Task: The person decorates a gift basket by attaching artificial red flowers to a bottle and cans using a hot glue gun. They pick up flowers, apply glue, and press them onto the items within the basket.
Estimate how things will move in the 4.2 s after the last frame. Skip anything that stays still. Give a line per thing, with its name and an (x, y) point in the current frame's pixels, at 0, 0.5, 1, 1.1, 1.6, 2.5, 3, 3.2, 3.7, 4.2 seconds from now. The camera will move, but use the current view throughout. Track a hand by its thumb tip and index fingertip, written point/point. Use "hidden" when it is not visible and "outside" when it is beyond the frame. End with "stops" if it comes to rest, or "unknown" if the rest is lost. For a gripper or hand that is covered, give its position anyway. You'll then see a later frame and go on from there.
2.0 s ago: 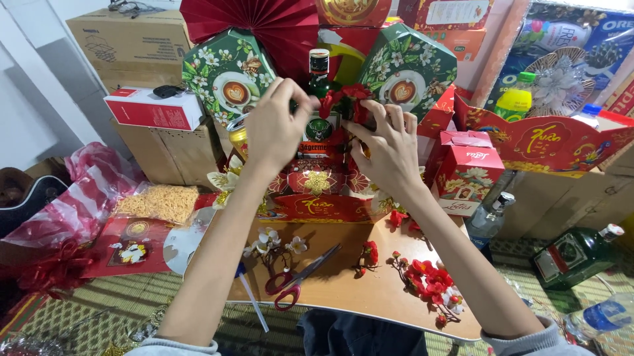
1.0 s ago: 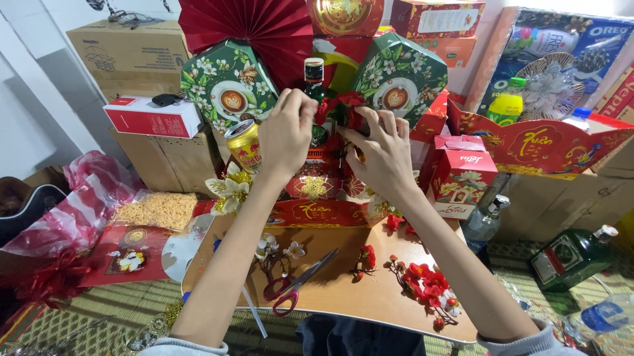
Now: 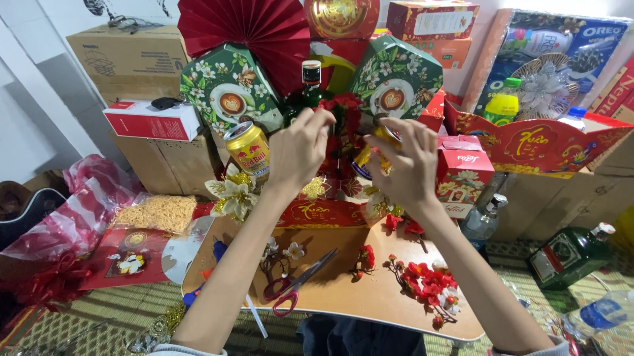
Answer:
red flower sprig with brown stem: (404, 226) (404, 226) (404, 226) (404, 226) (404, 226) (410, 229) (420, 221) (425, 220) (422, 229) (402, 257)
red flower sprig with buds: (410, 275) (410, 275) (410, 275) (410, 275) (410, 275) (419, 274) (394, 269) (389, 271) (392, 283) (392, 283)
left hand: (324, 121)/(329, 124) (275, 202)/(282, 207) (230, 259)/(222, 269) (229, 263)/(220, 273) (308, 279)/(299, 279) (418, 294)/(416, 267) (396, 280)/(396, 274) (393, 268)/(384, 269) (390, 243)/(400, 240) (388, 272)/(401, 258)
right hand: (377, 150)/(369, 141) (499, 191)/(484, 194) (479, 274)/(490, 267) (464, 279)/(476, 271) (446, 285)/(447, 277) (435, 247)/(436, 245) (428, 250)/(432, 254) (436, 248)/(438, 254) (432, 272)/(430, 276) (414, 289)/(419, 287)

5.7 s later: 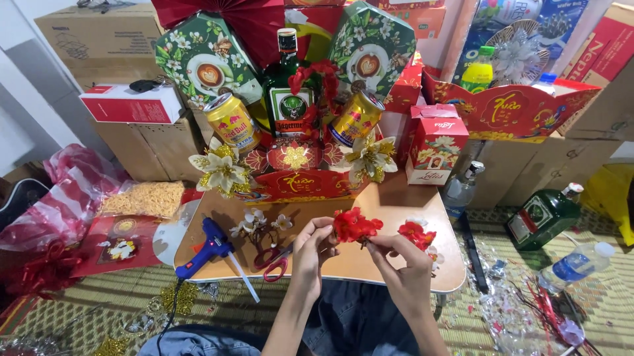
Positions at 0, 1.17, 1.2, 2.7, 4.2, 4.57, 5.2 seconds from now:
red flower sprig with brown stem: (349, 225) (293, 188) (288, 177) (272, 107) (262, 116) (262, 114) (267, 119)
left hand: (327, 227)/(333, 223) (268, 185)/(286, 185) (262, 173)/(279, 174) (254, 100)/(266, 102) (259, 109)/(267, 97) stops
right hand: (368, 250)/(369, 240) (366, 245)/(365, 238) (367, 245)/(366, 241) (378, 246)/(377, 248) (358, 235)/(356, 237) (289, 158)/(294, 141) (276, 137)/(285, 110)

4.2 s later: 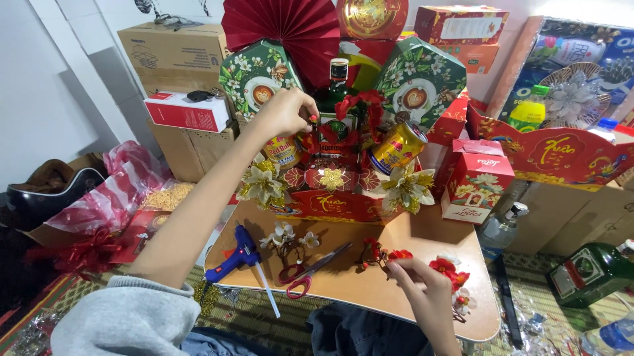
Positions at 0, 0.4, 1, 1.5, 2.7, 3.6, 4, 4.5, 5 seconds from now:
left hand: (308, 130)/(317, 119) (309, 131)/(315, 119) (308, 132)/(314, 122) (308, 132)/(316, 123) (300, 126)/(302, 122) (292, 121)/(294, 117) (291, 120)/(290, 120) (291, 114)/(290, 118) (290, 114)/(289, 121)
right hand: (392, 266)/(389, 268) (333, 181)/(339, 165) (320, 158)/(332, 134) (307, 153)/(325, 133) (322, 149)/(324, 134) (321, 152)/(324, 140) (323, 145)/(322, 137) (317, 134)/(322, 131) (312, 135)/(319, 134)

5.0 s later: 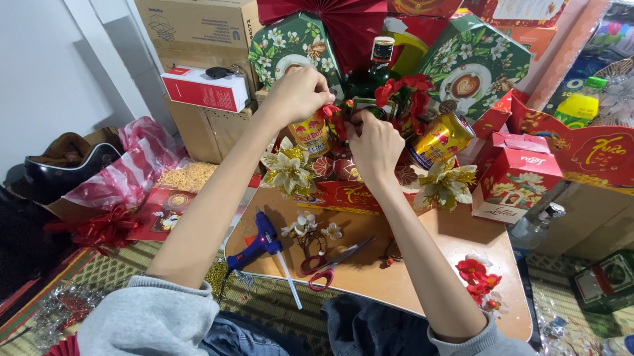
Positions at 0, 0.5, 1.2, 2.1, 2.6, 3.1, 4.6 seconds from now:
left hand: (326, 99)/(324, 107) (331, 95)/(325, 101) (324, 74)/(318, 97) (286, 121)/(280, 133) (305, 175)/(302, 172) (295, 186)/(290, 185) (252, 263)/(246, 236)

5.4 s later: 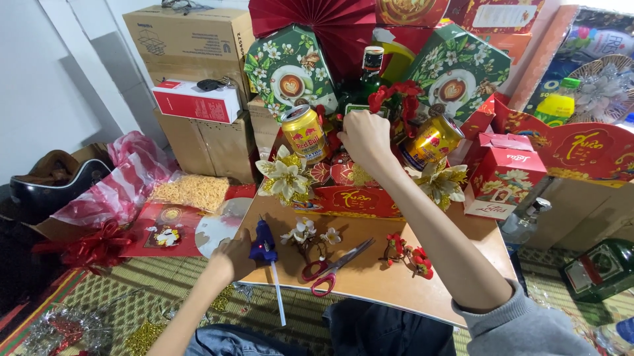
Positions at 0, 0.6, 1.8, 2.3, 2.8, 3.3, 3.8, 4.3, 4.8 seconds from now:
blue hot glue gun: (263, 245) (261, 241) (260, 254) (260, 254) (260, 254) (260, 254) (255, 252) (257, 251) (251, 233)
left hand: (258, 263)/(246, 241) (249, 260)/(245, 240) (324, 122)/(330, 121) (327, 116)/(323, 119) (291, 118)/(295, 113) (242, 257)/(243, 244) (241, 272)/(234, 243) (242, 271)/(237, 252) (263, 250)/(259, 239)
right hand: (343, 135)/(352, 138) (345, 135)/(357, 137) (350, 135)/(356, 124) (345, 134)/(352, 126) (343, 133)/(351, 132) (343, 137)/(347, 135) (345, 141)/(346, 134) (343, 134)/(346, 132) (349, 132)/(350, 129)

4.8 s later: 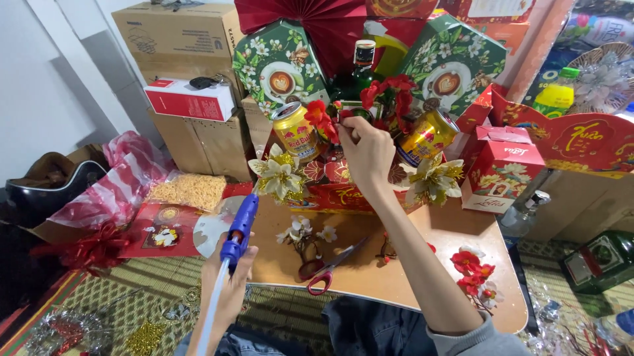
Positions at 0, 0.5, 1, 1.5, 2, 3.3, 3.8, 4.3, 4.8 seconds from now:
blue hot glue gun: (240, 231) (291, 232) (380, 213) (407, 209) (399, 216) (376, 226) (371, 230) (380, 238) (377, 238)
red flower sprig with brown stem: (322, 119) (409, 146) (472, 175) (477, 178) (471, 178) (452, 169) (443, 181) (443, 184) (452, 186)
left hand: (256, 248)/(252, 237) (280, 247)/(297, 251) (345, 222)/(365, 235) (364, 216)/(377, 221) (362, 225)/(371, 214) (346, 234)/(358, 219) (347, 240)/(367, 246) (356, 251)/(369, 241) (356, 253)/(368, 249)
right hand: (342, 126)/(344, 123) (412, 162)/(403, 159) (474, 188)/(464, 184) (485, 186)/(479, 192) (478, 190)/(470, 186) (461, 173)/(445, 179) (451, 183)/(436, 191) (455, 188)/(430, 188) (465, 191)/(448, 184)

